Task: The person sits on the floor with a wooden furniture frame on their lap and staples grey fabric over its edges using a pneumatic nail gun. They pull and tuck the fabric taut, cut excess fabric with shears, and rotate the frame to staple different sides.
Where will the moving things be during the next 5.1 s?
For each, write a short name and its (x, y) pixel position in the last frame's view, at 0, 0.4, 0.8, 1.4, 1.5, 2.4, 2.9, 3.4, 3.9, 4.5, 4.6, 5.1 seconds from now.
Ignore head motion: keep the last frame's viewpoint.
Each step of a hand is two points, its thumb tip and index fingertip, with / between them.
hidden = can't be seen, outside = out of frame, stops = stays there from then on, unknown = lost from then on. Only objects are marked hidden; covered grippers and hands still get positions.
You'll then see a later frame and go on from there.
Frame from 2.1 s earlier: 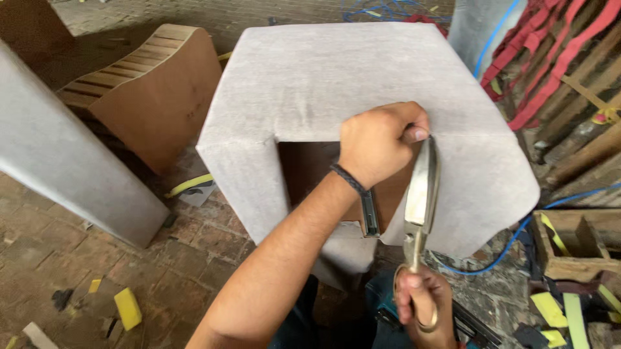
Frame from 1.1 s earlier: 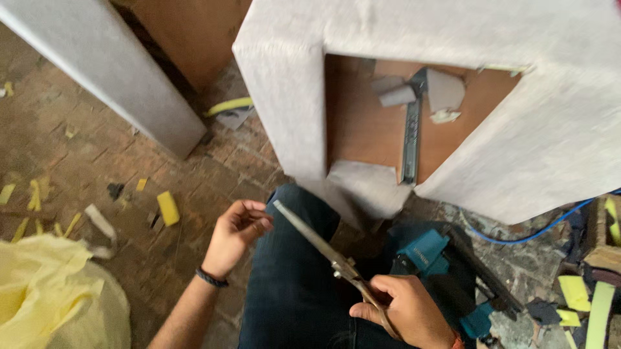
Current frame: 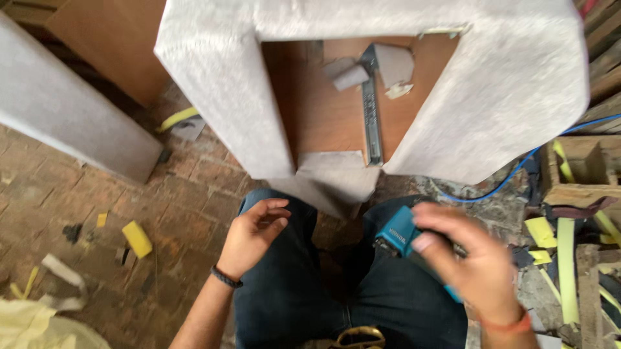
grey fabric-covered wooden box frame: (369, 82) (365, 61) (351, 50) outside outside (342, 24) (369, 28) (364, 39) (372, 29) (368, 28) (368, 29) (363, 35)
blue pneumatic nail gun: (419, 247) (432, 229) (432, 229) (432, 229) (432, 229) (432, 229) (432, 229) (432, 229) (432, 229) (432, 229) (432, 229) (422, 238)
left hand: (282, 222)/(282, 202) (266, 172)/(237, 149) (239, 137)/(228, 135) (298, 64)/(274, 32) (329, 42)/(307, 18) outside/(216, 0) outside/(319, 9) (417, 4)/outside (410, 8)/outside (387, 89)/(437, 65) (379, 95)/(430, 74) (378, 99)/(431, 72)
right hand: (425, 242)/(428, 220) (453, 143)/(472, 125) (460, 103)/(472, 96) outside outside (324, 51)/(317, 44) (356, 90)/(348, 94) (493, 74)/(447, 69) (387, 104)/(388, 83) (383, 90)/(370, 97) (381, 102)/(368, 117) (403, 263)/(421, 208)

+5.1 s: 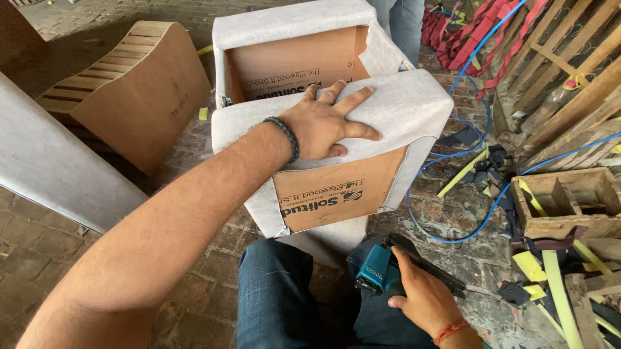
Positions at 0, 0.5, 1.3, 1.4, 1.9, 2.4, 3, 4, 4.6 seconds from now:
grey fabric-covered wooden box frame: (325, 116) (325, 115) (324, 124) (325, 126) (332, 139) (319, 119) (320, 118) stops
blue pneumatic nail gun: (398, 274) (409, 229) (381, 216) (386, 233) (396, 271) (390, 266) (390, 266) (449, 232) (466, 188)
left hand: (342, 159)/(379, 138) (335, 163)/(380, 138) (323, 168)/(381, 138) (325, 168)/(382, 138) (351, 171)/(382, 120) (415, 74)/(394, 82) (434, 143)/(443, 96) (428, 147)/(441, 92) (419, 152)/(448, 94)
right hand: (388, 303)/(398, 248) (389, 244)/(398, 234) (378, 230)/(381, 205) (381, 248)/(387, 221) (389, 280)/(390, 253) (436, 132)/(415, 141) (427, 149)/(409, 164) (422, 239)/(429, 228) (434, 193)/(441, 183)

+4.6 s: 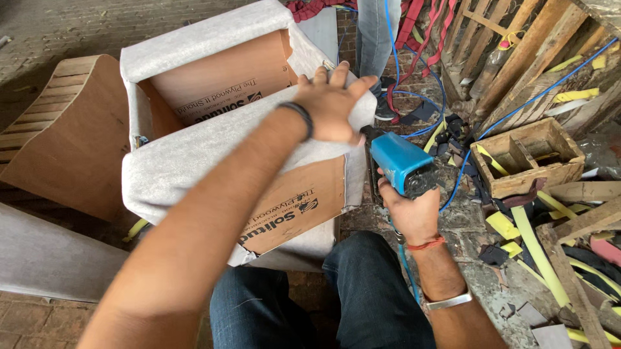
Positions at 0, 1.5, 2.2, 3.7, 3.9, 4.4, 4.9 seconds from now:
grey fabric-covered wooden box frame: (250, 126) (249, 131) (249, 132) (253, 112) (236, 113) (252, 110) (255, 108)
blue pneumatic nail gun: (403, 173) (373, 182) (367, 213) (307, 256) stops
left hand: (355, 143)/(371, 79) (356, 121)/(357, 73) (355, 123)/(354, 72) (211, 157)/(223, 137) (213, 180)/(212, 145) (227, 178)/(222, 156) (218, 186)/(208, 131)
right hand: (381, 181)/(385, 169) (361, 194)/(369, 190) (365, 230)/(373, 216) (307, 116)/(314, 62) (291, 164)/(304, 140) (258, 179)/(257, 209) (254, 179)/(253, 206)

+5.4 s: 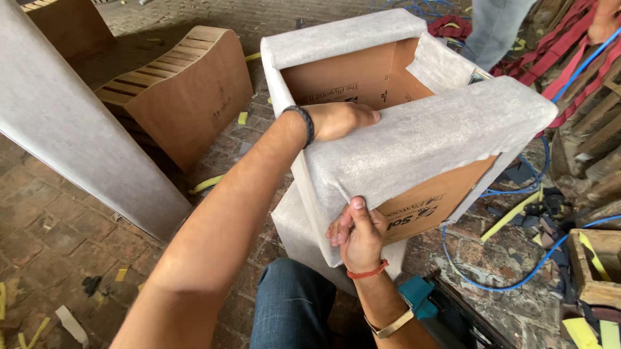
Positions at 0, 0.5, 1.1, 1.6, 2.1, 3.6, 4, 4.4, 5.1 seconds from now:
grey fabric-covered wooden box frame: (398, 126) (395, 129) (393, 146) (395, 143) (399, 143) (398, 145) (394, 146) (389, 145) (391, 136)
blue pneumatic nail gun: (441, 312) (441, 312) (424, 318) (437, 281) (398, 253) (438, 253) (449, 316) (448, 337) (439, 332)
left hand: (382, 117)/(379, 115) (370, 183)/(368, 130) (364, 189)/(363, 136) (365, 190)/(368, 136) (363, 191)/(367, 138) (409, 123)/(382, 105) (413, 120)/(378, 110) stops
right hand: (362, 201)/(349, 225) (359, 194)/(345, 215) (407, 333)/(430, 279) (413, 297)/(426, 278) (383, 261)/(389, 253) (418, 270)/(429, 260) (430, 334)/(442, 295) outside/(441, 328) (433, 348)/(438, 337)

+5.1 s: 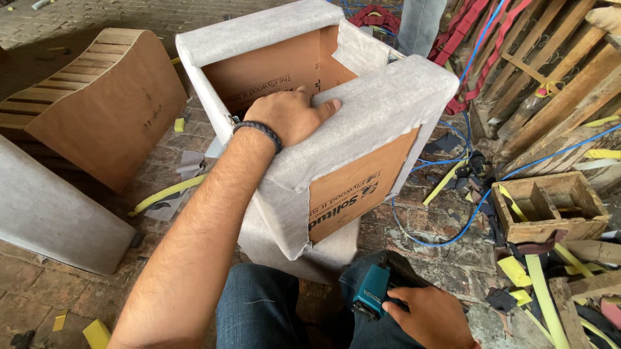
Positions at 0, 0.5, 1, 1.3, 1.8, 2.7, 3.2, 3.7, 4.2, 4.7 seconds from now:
grey fabric-covered wooden box frame: (318, 121) (318, 124) (315, 121) (316, 118) (319, 118) (311, 97) (318, 112) (323, 107) (292, 95) (294, 99)
blue pneumatic nail gun: (388, 291) (385, 296) (383, 249) stops
left hand: (337, 104)/(307, 98) (337, 104)/(305, 99) (334, 100)/(304, 94) (337, 103)/(305, 101) (338, 106)/(305, 105) (342, 120)/(307, 113) (332, 116)/(306, 91) (321, 137)/(295, 116) (213, 64)/(214, 60) (209, 107)/(196, 102)
right hand: (386, 307)/(390, 296) (382, 295)/(389, 293) (339, 103)/(337, 80) (337, 80)/(346, 86) (336, 80)/(350, 92) (340, 84)/(350, 89) (338, 80)/(343, 87) (341, 68)/(348, 74) (284, 66)/(299, 71) (285, 61)/(317, 69)

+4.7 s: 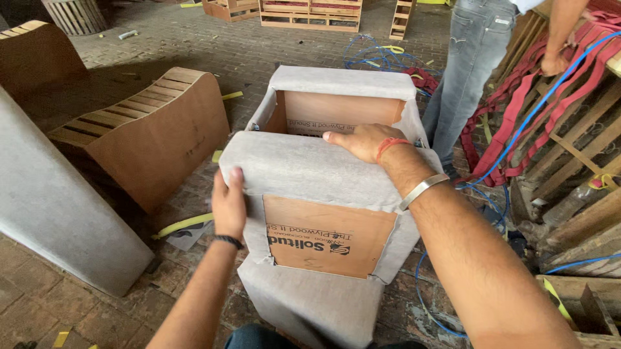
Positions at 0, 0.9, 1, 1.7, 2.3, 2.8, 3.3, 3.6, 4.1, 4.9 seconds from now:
grey fabric-covered wooden box frame: (328, 174) (341, 152) (350, 156) (415, 222) (415, 280) (414, 288) (418, 289) (415, 288) (415, 287) (425, 250)
blue pneumatic nail gun: outside outside outside outside outside outside (432, 338) (383, 342) outside outside
left hand: (243, 173)/(232, 164) (235, 73)/(230, 65) (261, 83)/(237, 70) (325, 137)/(294, 130) (324, 229)/(284, 189) (310, 264)/(273, 226) (321, 265)/(279, 226) (319, 260)/(277, 226) (315, 264)/(273, 228) (344, 258)/(357, 235)
right hand: (326, 140)/(357, 146) (326, 141)/(335, 153) (332, 160)/(342, 173) (341, 295)/(348, 273) outside (405, 337)/(410, 339) (414, 323)/(416, 328) (370, 333)/(374, 337) outside outside

